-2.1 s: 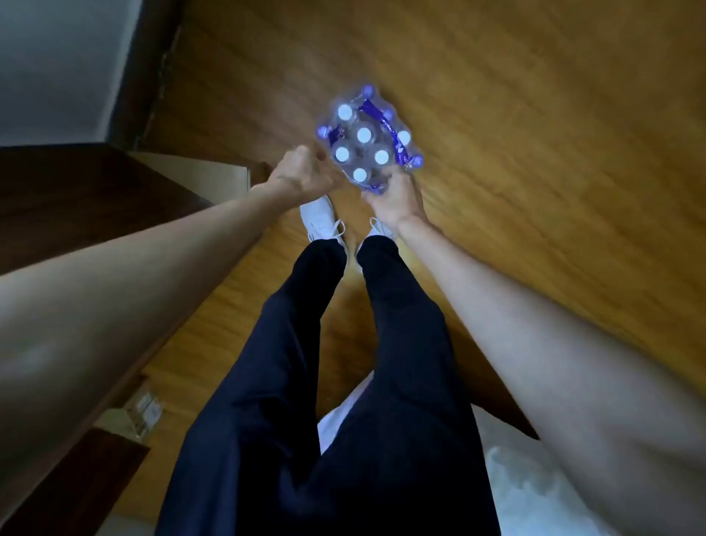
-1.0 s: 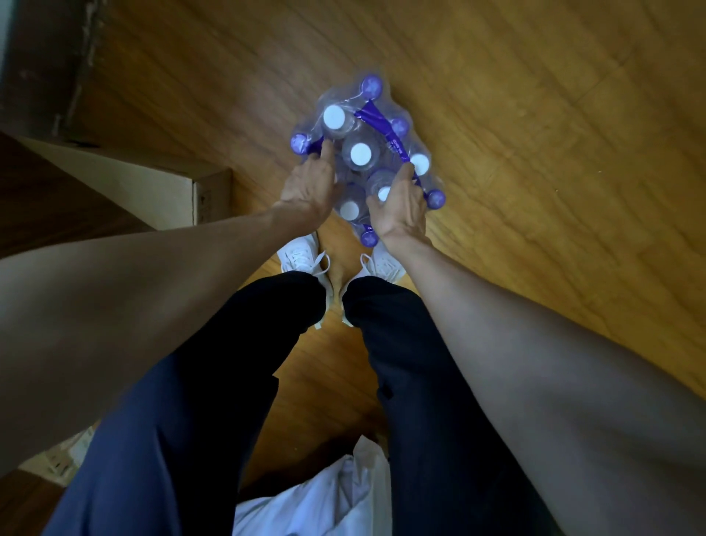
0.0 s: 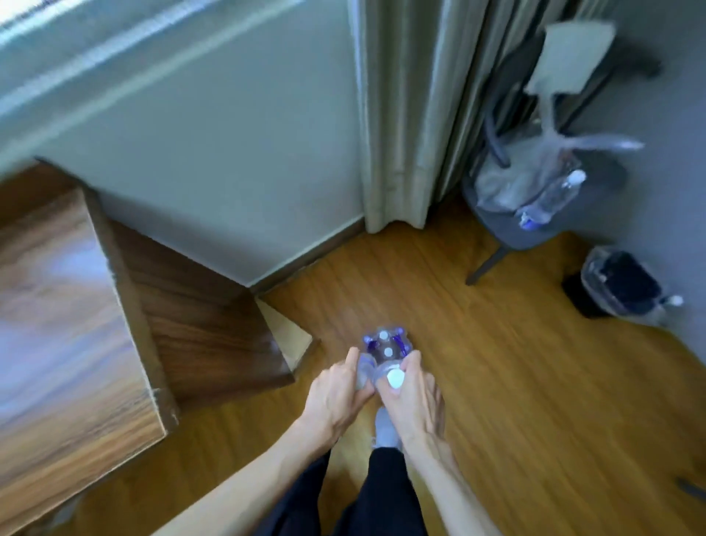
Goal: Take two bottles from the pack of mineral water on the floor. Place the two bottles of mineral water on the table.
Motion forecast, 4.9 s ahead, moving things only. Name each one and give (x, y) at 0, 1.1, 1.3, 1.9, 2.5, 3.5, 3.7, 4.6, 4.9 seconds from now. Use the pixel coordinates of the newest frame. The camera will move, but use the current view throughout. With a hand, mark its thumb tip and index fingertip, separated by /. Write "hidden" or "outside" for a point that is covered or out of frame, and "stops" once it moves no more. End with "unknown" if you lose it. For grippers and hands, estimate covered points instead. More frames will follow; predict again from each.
water bottle with white cap: (364, 371) outside outside outside outside outside outside outside outside
water bottle with white cap: (392, 378) outside outside outside outside outside outside outside outside
left hand: (378, 378)/(359, 357) outside outside outside outside outside outside outside outside
right hand: (381, 373)/(403, 365) outside outside outside outside outside outside outside outside

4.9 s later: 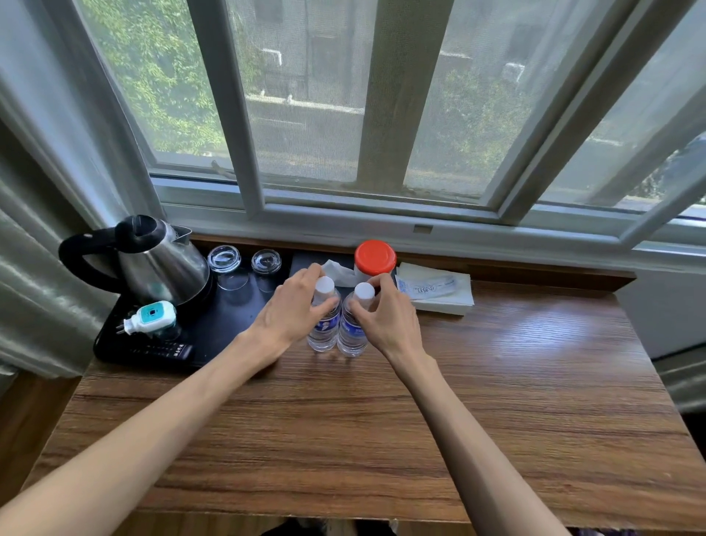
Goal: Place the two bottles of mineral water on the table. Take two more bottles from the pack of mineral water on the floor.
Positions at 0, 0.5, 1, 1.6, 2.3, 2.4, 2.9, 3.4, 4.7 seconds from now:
left hand: (339, 296)/(324, 285) (354, 291)/(352, 270) (542, 389)/(533, 336) outside outside outside outside outside/(641, 530) outside/(628, 529)
right hand: (349, 297)/(367, 289) (388, 306)/(407, 288) (584, 416)/(615, 379) outside outside outside outside outside (645, 535)/outside

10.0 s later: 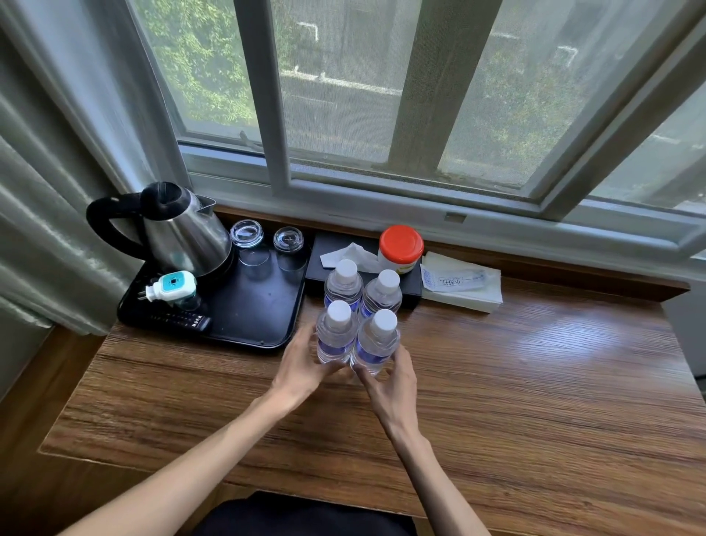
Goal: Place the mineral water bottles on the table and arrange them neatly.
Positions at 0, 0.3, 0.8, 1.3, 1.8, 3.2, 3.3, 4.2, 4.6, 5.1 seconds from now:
water bottle with white cap: (343, 291) (343, 291) (343, 291) (343, 291) (343, 291) (339, 297) (341, 296) (264, 294) (228, 284) (234, 277)
water bottle with white cap: (382, 297) (382, 297) (382, 297) (382, 297) (382, 297) (382, 297) (378, 307) (309, 291) (267, 280) (269, 280)
water bottle with white cap: (336, 336) (336, 333) (306, 350) (222, 271) (233, 249) (234, 238) stops
water bottle with white cap: (376, 343) (376, 341) (353, 351) (256, 275) (261, 257) (268, 240) stops
left hand: (354, 363)/(331, 316) (359, 357)/(335, 317) (331, 374)/(309, 346) (251, 300)/(236, 280) (252, 277)/(232, 264) (345, 327)/(341, 293) (353, 322)/(344, 304) (278, 308)/(262, 274) (236, 301)/(225, 278) (238, 297)/(223, 279)
right hand: (354, 364)/(381, 337) (352, 359)/(380, 333) (335, 368)/(355, 336) (243, 297)/(266, 275) (247, 277)/(272, 269) (351, 333)/(372, 327) (359, 330)/(390, 319) (282, 307)/(309, 283) (242, 298)/(261, 282) (240, 294)/(272, 278)

